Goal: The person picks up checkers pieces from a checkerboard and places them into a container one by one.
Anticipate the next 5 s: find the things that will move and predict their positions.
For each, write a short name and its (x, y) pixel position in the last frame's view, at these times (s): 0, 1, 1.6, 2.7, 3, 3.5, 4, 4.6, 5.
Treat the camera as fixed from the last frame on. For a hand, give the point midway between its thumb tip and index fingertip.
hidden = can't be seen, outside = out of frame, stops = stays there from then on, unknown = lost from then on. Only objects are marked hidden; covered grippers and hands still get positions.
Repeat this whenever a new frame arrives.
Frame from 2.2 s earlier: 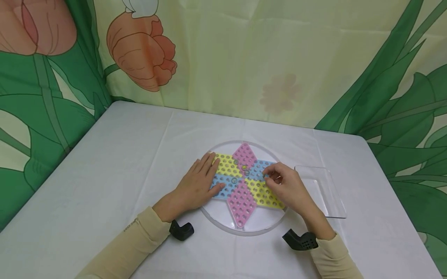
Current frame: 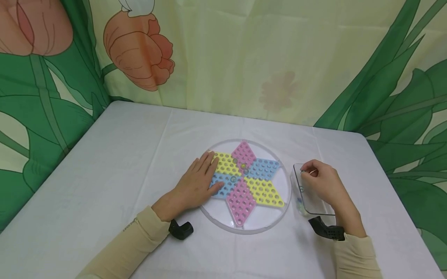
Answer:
blue glass marble: (245, 171) (245, 171) (245, 171) (245, 171) (245, 171) (246, 171) (254, 169) (279, 161) (286, 161)
right hand: (308, 172) (301, 175) (289, 165) (263, 176) (258, 175) (247, 172) (256, 167) (282, 162) (290, 162)

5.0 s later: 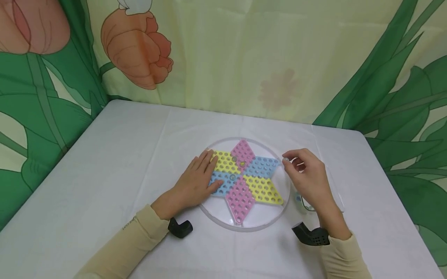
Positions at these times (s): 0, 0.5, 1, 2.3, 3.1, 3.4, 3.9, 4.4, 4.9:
right hand: (288, 160) (289, 161) (288, 163) (298, 176) (298, 174) (300, 167) (289, 168) (280, 173) (283, 172)

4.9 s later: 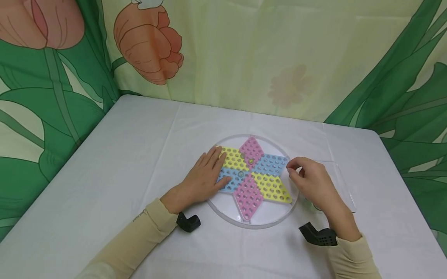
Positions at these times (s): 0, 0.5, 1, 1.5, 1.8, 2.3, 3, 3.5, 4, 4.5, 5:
green glass marble: (241, 174) (241, 174) (241, 174) (241, 174) (241, 174) (241, 174) (245, 174) (255, 168) (270, 162) (273, 163) (270, 169)
right hand: (292, 170) (291, 168) (273, 170) (246, 173) (244, 175) (242, 175) (245, 175) (258, 168) (271, 164) (276, 165) (272, 169)

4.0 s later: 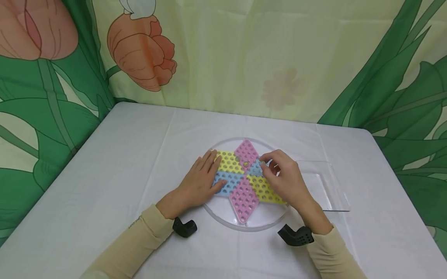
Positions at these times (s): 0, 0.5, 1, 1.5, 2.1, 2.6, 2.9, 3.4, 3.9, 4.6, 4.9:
green glass marble: (263, 163) (266, 164) (264, 170) (260, 174) stops
right hand: (264, 165) (269, 166) (266, 171) (263, 174) (260, 176) (260, 176) (260, 176) (260, 176) (260, 176) stops

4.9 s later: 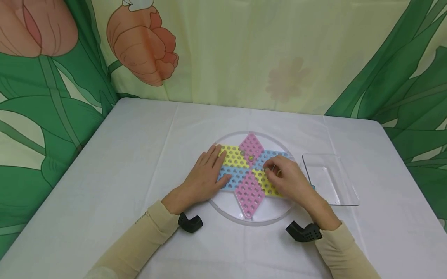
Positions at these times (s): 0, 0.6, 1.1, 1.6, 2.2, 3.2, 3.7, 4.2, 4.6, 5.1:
green glass marble: (266, 169) (284, 160) (306, 155) (313, 164) hidden hidden hidden hidden hidden hidden
right hand: (269, 170) (287, 161) (310, 155) (316, 163) (309, 175) (301, 154) (264, 154) (254, 157) stops

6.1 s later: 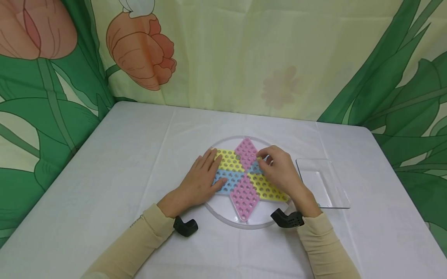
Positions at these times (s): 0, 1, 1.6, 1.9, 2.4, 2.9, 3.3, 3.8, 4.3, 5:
yellow glass marble: (258, 159) (257, 163) (255, 165) (255, 166) (254, 166) (256, 166) (263, 159) (285, 153) (301, 157) (304, 167)
right hand: (261, 158) (258, 164) (256, 166) (256, 165) (257, 167) (258, 165) (266, 159) (289, 153) (304, 155) (305, 167)

